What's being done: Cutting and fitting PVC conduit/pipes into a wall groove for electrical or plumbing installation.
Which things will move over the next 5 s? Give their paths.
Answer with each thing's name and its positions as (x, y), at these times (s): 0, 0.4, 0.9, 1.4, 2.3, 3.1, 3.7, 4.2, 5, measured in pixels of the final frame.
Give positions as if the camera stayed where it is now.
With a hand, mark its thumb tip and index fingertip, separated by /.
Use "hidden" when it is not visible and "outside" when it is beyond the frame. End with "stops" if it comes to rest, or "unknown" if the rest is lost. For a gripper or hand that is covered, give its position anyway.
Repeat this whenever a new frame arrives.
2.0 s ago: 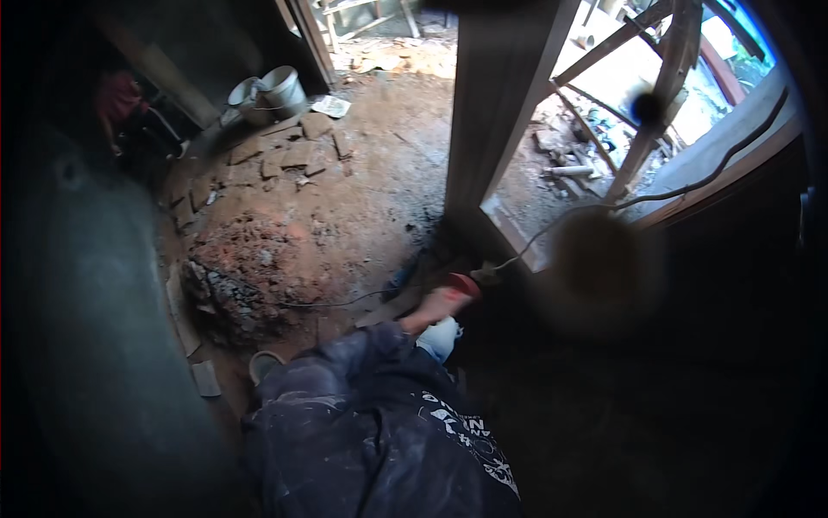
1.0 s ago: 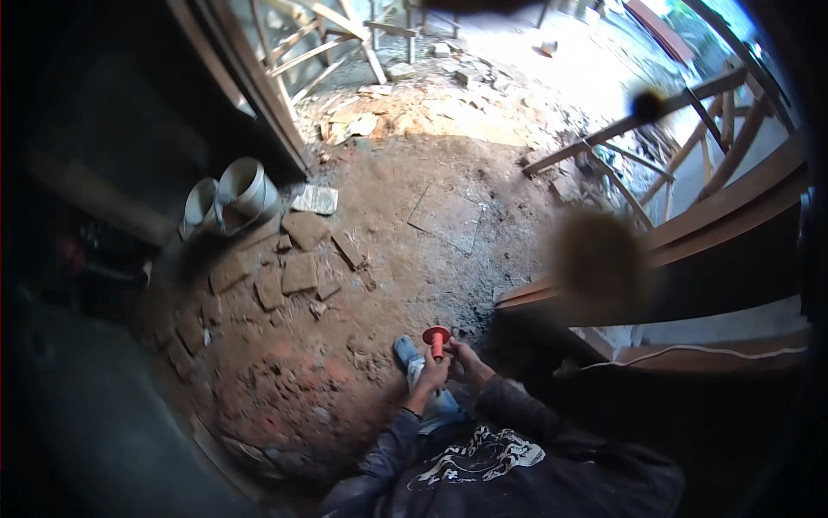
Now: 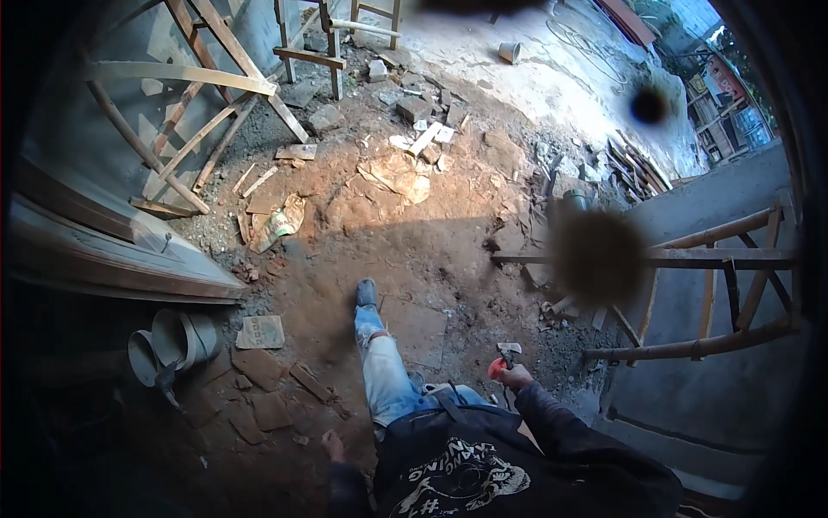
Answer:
hammer and red-handled chisel: (502, 368) (514, 312) (524, 247) (556, 174) (534, 86) (537, 44) (550, 29) (557, 20) (575, 11)
left hand: (331, 425)/(332, 424) (338, 295)/(338, 295) (414, 181)/(416, 195) (473, 98)/(467, 103) (537, 88)/(535, 92) (540, 48)/(536, 46) (545, 41)/(543, 40) (560, 23)/(557, 22) (572, 20)/(570, 20)
right hand: (498, 364)/(500, 371) (497, 366)/(501, 374) (523, 244)/(522, 255) (553, 172)/(552, 175) (552, 103)/(548, 105) (574, 90)/(572, 92) (606, 64)/(605, 67) (592, 66)/(591, 68) (609, 41)/(609, 43)

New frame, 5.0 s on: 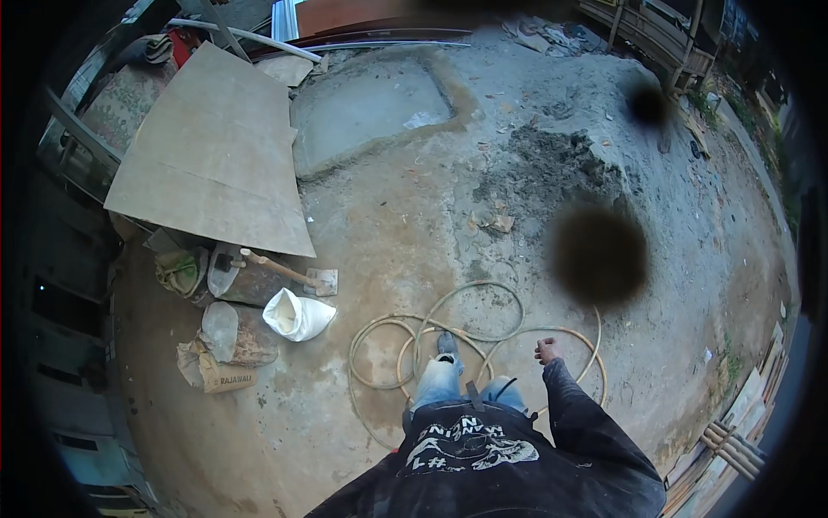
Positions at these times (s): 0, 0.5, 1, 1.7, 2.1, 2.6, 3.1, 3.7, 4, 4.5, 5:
hammer and red-handled chisel: (374, 379) (359, 241) (392, 146) (424, 70) (452, 99) (450, 45) (470, 39) (494, 32) (506, 30) (483, 43) (480, 35)
long white PVC pipe: (388, 44) (388, 44) (388, 44) (388, 44) (388, 44) (388, 44) (396, 45) (403, 47) (409, 35) (416, 31) (409, 22)
left hand: (409, 443)/(405, 450) (372, 249)/(366, 253) (396, 227)/(391, 231) (429, 73)/(423, 75) (461, 94)/(455, 101) (459, 42)/(452, 47) (488, 25)/(486, 28) (496, 27)/(496, 29) (504, 31)/(506, 34) (486, 38)/(486, 44) (484, 30)/(486, 34)
right hand: (537, 339)/(537, 343) (512, 275)/(514, 278) (499, 141)/(501, 146) (525, 90)/(526, 93) (515, 46)/(514, 48) (500, 43)/(500, 45) (470, 58)/(470, 58) (466, 55)/(470, 58) (466, 40)/(470, 43) (471, 38)/(474, 41) (457, 35)/(461, 37)

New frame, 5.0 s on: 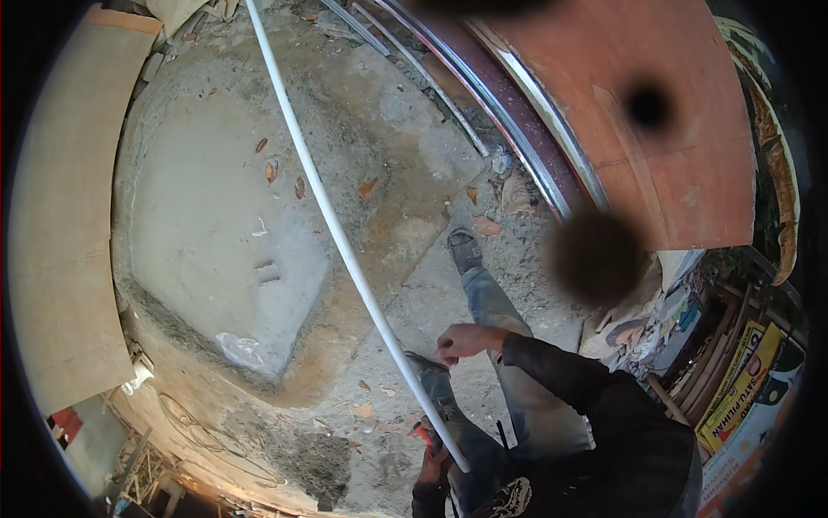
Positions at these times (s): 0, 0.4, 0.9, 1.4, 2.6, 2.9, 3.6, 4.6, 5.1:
hammer and red-handled chisel: (424, 435) (491, 446) (455, 444) (415, 439) (442, 429) (434, 432) (428, 434) stops
long white PVC pipe: (334, 227) (300, 180) (346, 177) (320, 244) (356, 317) (362, 321) (357, 340) (326, 269) (345, 297)
short dirty PVC pipe: (430, 78) (430, 78) (454, 101) (618, 204) (471, 208) (660, 72) (488, 133) (506, 160) (626, 76)
left hand: (448, 442)/(447, 433) (497, 440)/(494, 432) (484, 445)/(482, 434) (440, 450)/(444, 442) (467, 442)/(469, 435) (455, 445)/(458, 438) (451, 447)/(453, 436) (451, 437)/(453, 429) (450, 442)/(455, 436)
right hand: (447, 345)/(451, 349) (485, 156)/(493, 147) (485, 174)/(495, 162) (633, 237)/(653, 217) (541, 274)/(546, 277) (542, 234)/(543, 226) (544, 269)/(544, 255) (541, 275)/(535, 277) (529, 267)/(532, 253)

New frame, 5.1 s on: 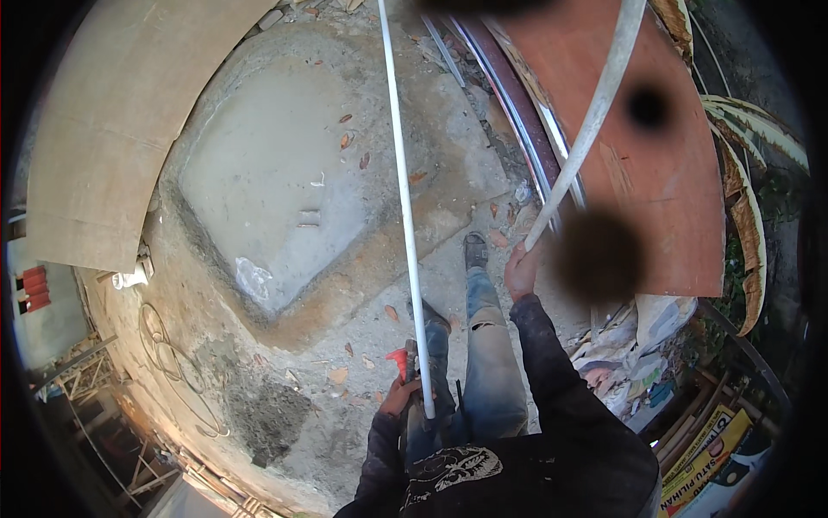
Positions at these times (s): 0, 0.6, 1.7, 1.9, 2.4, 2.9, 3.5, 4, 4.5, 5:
hammer and red-handled chisel: (404, 364) (403, 363) (409, 447) (434, 496) (412, 507) (316, 511) (239, 460) (191, 427) (163, 421) (143, 416)
long white PVC pipe: (404, 194) (404, 219) (406, 204) (425, 235) (407, 355) (285, 408) (142, 397) (75, 359) (54, 316) (76, 371)
short dirty PVC pipe: (593, 123) (526, 169) (449, 158) (428, 188) (430, 203) (295, 281) (95, 403) (63, 420) (67, 397) (78, 418)
left hand: (421, 380)/(425, 379) (418, 378)/(421, 374) (432, 453)/(409, 446) (453, 501)/(433, 491) (424, 513)/(410, 516) (329, 516)/(317, 517) (246, 461)/(239, 463) (190, 421)/(190, 427) (157, 432)/(156, 431) (143, 411)/(142, 414)
right hand: (515, 243)/(520, 238) (528, 193)/(512, 193) (427, 213)/(427, 199) (411, 225)/(416, 220) (408, 227)/(408, 236) (279, 270)/(284, 283) (92, 372)/(91, 357) (56, 387)/(57, 385) (65, 390)/(64, 388) (74, 410)/(76, 407)

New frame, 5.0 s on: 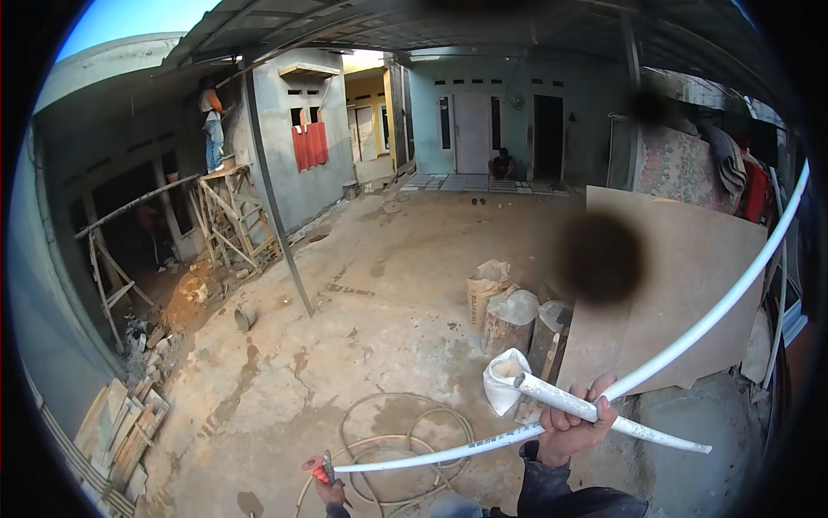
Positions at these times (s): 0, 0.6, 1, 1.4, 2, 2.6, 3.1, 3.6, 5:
hammer and red-handled chisel: (321, 471) (244, 491) (205, 517) (127, 392) (95, 305) (105, 273) (123, 253) (131, 253) (140, 254)
long white PVC pipe: (624, 386) (241, 255) (165, 244) (116, 280) (101, 309) (117, 279) (128, 264) (137, 270) (137, 257)
short dirty PVC pipe: (608, 420) (312, 270) (257, 312) (243, 321) (194, 329) (206, 289) (201, 333) (159, 350) (159, 350)
left hand: (340, 477)/(320, 465) (250, 486)/(247, 492) (203, 509)/(209, 512) (129, 388)/(131, 391) (96, 303)/(92, 303) (108, 276)/(106, 273) (124, 255)/(122, 254) (132, 253)/(128, 255) (139, 255)/(138, 256)
right hand: (609, 390)/(596, 392) (232, 268)/(239, 270) (181, 302)/(183, 304) (162, 315)/(167, 320) (145, 310)/(146, 315) (187, 282)/(189, 284) (185, 296)/(187, 298) (171, 285)/(175, 286) (136, 255)/(136, 260)

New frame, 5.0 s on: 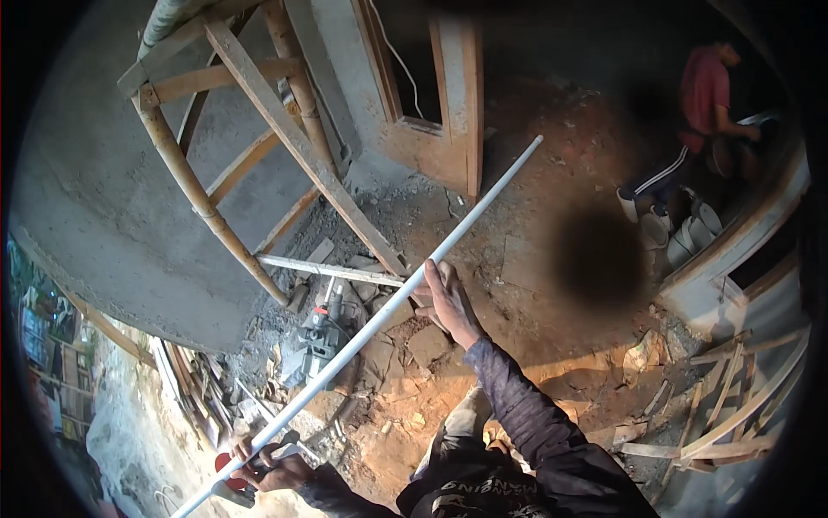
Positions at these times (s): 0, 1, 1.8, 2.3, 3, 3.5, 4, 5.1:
hammer and red-handled chisel: (241, 471) hidden (432, 235) (469, 313) (567, 286) (635, 208) (657, 208) (640, 104)
long white PVC pipe: (356, 344) (422, 157) (318, 58) (332, 86) (466, 163) (541, 130) (495, 117) (638, 195)
left hand: (236, 463)/(240, 450) (438, 366)/(442, 362) (412, 239)/(408, 235) (447, 298)/(454, 293) (539, 294)/(539, 289) (636, 225)/(627, 219) (660, 226)/(649, 224) (641, 108)/(632, 109)
right hand: (430, 262)/(434, 259) (473, 97)/(465, 117) (342, 23)/(337, 34) outside (326, 38)/(315, 48) (338, 37)/(343, 46) (361, 66)/(371, 74) (394, 184)/(396, 189)

